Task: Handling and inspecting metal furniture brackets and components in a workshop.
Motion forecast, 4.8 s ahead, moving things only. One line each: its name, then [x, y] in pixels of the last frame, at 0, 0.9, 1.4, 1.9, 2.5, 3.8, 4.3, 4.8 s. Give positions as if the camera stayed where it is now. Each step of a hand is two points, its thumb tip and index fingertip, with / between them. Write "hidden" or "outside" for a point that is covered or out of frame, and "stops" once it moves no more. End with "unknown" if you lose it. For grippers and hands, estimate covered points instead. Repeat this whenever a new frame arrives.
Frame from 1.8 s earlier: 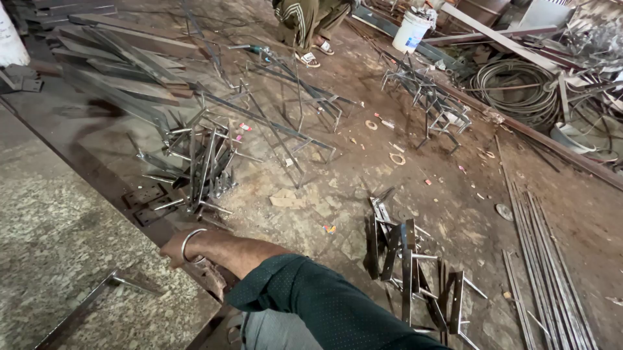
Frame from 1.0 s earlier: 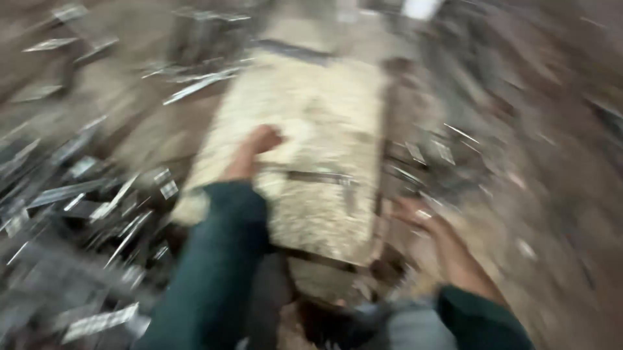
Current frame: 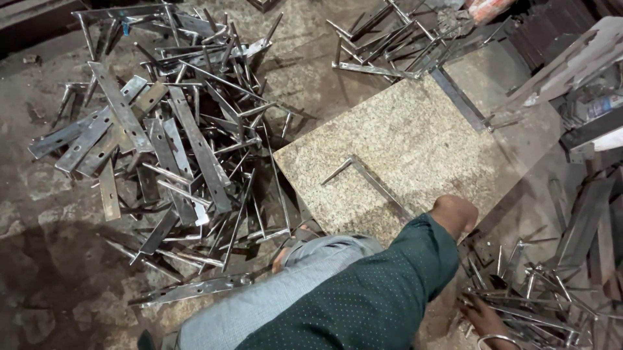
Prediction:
flat steel bracket with two pins: [385, 192] [385, 192] [385, 192] [385, 192] [385, 192] [397, 206] [395, 210] [422, 212]
left hand: [460, 228]/[461, 224] [457, 217]/[455, 213] [419, 181]/[414, 173] [468, 201]/[471, 191] [277, 212]/[272, 210] [340, 183]/[341, 177] [351, 182]/[347, 175] [422, 184]/[415, 197]
right hand: [463, 307]/[463, 293] [460, 311]/[468, 303] [466, 304]/[485, 297] [525, 349]/outside [421, 282]/[428, 264] [401, 294]/[421, 282] [399, 297]/[421, 282] [411, 278]/[430, 268]

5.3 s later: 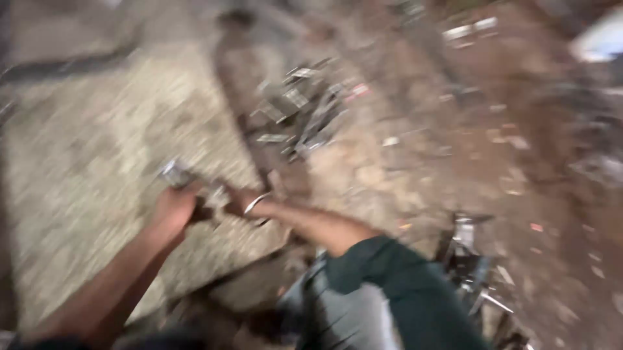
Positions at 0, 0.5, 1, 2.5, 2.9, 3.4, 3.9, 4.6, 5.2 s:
flat steel bracket with two pins: [185, 179] [221, 159] [229, 136] [268, 132] [262, 126] [261, 126] [265, 121] [270, 135] [265, 134]
left hand: [198, 183]/[204, 191] [221, 161]/[226, 167] [253, 139]/[255, 134] [297, 163]/[287, 160] [295, 156]/[285, 159] [293, 156]/[287, 158] [293, 159]/[287, 159] [302, 166]/[294, 165] [293, 167]/[287, 166]
right hand: [227, 212]/[224, 179] [246, 207]/[252, 174] [223, 151]/[248, 132] [281, 145]/[276, 140] [294, 145]/[280, 146] [272, 153]/[262, 144] [276, 150]/[267, 154] [296, 145]/[284, 152] [306, 158]/[294, 154]

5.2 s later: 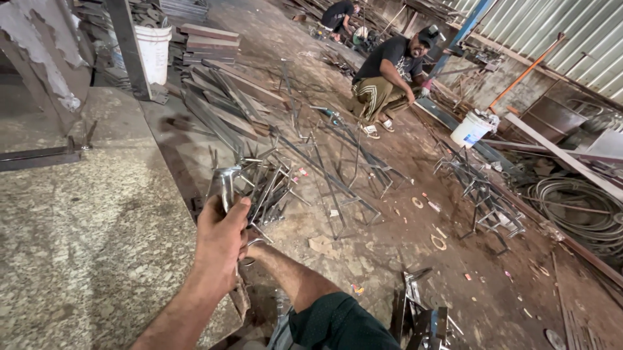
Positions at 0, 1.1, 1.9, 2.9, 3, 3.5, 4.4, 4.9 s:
flat steel bracket with two pins: [224, 182] [205, 185] [204, 194] [203, 203] [204, 203] [216, 214] [230, 203] [231, 220]
left hand: [247, 204]/[243, 206] [136, 202]/[139, 212] [144, 197]/[146, 207] [147, 204]/[157, 211] [146, 203]/[156, 211] [180, 218]/[186, 222] [199, 217]/[210, 216] [144, 230]/[151, 228]
right hand: [259, 215]/[249, 214] [271, 198]/[269, 201] [267, 205]/[267, 208] [266, 217]/[267, 217] [266, 216]/[267, 217] [255, 229]/[256, 231] [262, 221]/[263, 222] [298, 194]/[291, 188]

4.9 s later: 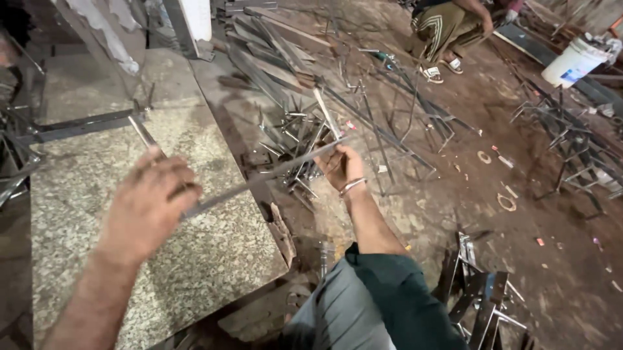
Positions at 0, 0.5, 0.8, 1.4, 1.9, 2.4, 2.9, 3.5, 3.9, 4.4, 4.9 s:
flat steel bracket with two pins: [268, 175] [274, 176] [281, 177] [286, 177] [291, 193] [296, 194] [302, 197] [300, 195] [273, 165] [206, 126] [188, 155]
left hand: [185, 187]/[191, 185] [199, 198]/[193, 204] [210, 205]/[200, 210] [220, 210]/[213, 210] [269, 192]/[286, 181] [280, 196]/[294, 187] [286, 209]/[303, 204] [281, 205]/[299, 203] [251, 171]/[249, 157] [119, 147]/[99, 138] [90, 184]/[88, 185]
right hand: [337, 146]/[330, 140] [349, 133]/[338, 122] [350, 134]/[341, 121] [345, 134]/[339, 125] [303, 172]/[300, 180] [300, 170]/[295, 178] [299, 167]/[291, 176] [299, 166]/[291, 175] [297, 163]/[290, 179] [317, 142]/[295, 152] [294, 154]/[289, 148]

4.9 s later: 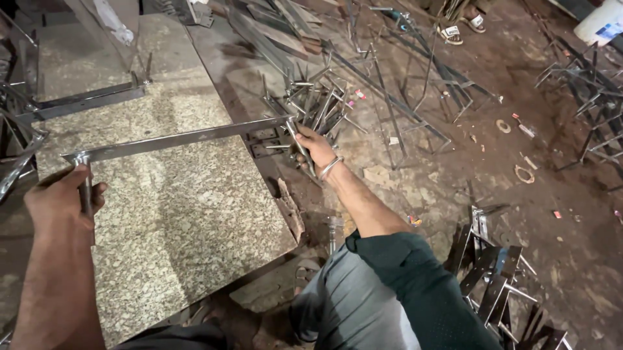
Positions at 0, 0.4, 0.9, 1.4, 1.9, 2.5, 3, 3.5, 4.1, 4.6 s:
flat steel bracket with two pins: [185, 137] [186, 141] [185, 140] [202, 146] [202, 147] [212, 143] [210, 143] [228, 134] [222, 134] [218, 136]
left hand: [84, 168]/[82, 169] [80, 172]/[81, 176] [93, 184]/[94, 195] [148, 195]/[147, 192] [150, 185]/[141, 184] [157, 176]/[148, 175] [157, 174]/[148, 175] [155, 170]/[157, 168] [161, 166]/[163, 166] [160, 168]/[154, 167]
right hand: [296, 136]/[291, 130] [298, 137]/[293, 125] [296, 127]/[291, 109] [290, 138]/[280, 105] [296, 136]/[294, 108] [310, 138]/[311, 111] [305, 137]/[307, 107] [322, 133]/[328, 120] [322, 129]/[326, 103] [323, 127]/[329, 112]

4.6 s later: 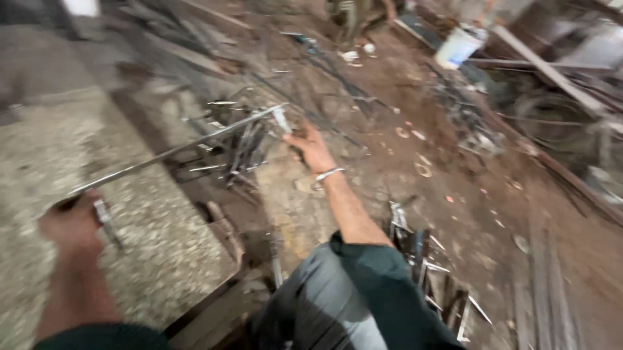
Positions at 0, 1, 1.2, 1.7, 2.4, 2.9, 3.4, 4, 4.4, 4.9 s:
flat steel bracket with two pins: [170, 153] [214, 162] [211, 176] [187, 184] [206, 216] [195, 214] [197, 210] [191, 212] [174, 226] [166, 227]
left hand: [92, 195]/[83, 193] [147, 161]/[151, 168] [184, 164]/[176, 174] [165, 167]/[168, 171] [190, 181]/[194, 189] [183, 184]/[189, 184] [180, 183]/[180, 183] [173, 180]/[175, 177] [162, 185]/[163, 187] [149, 189]/[151, 186]
right hand: [284, 137]/[287, 123] [300, 166]/[304, 160] [330, 124]/[370, 115] [237, 190]/[228, 153] [224, 208]/[203, 175] [209, 219]/[202, 187] [218, 244]/[213, 224] [219, 247]/[210, 225] stops

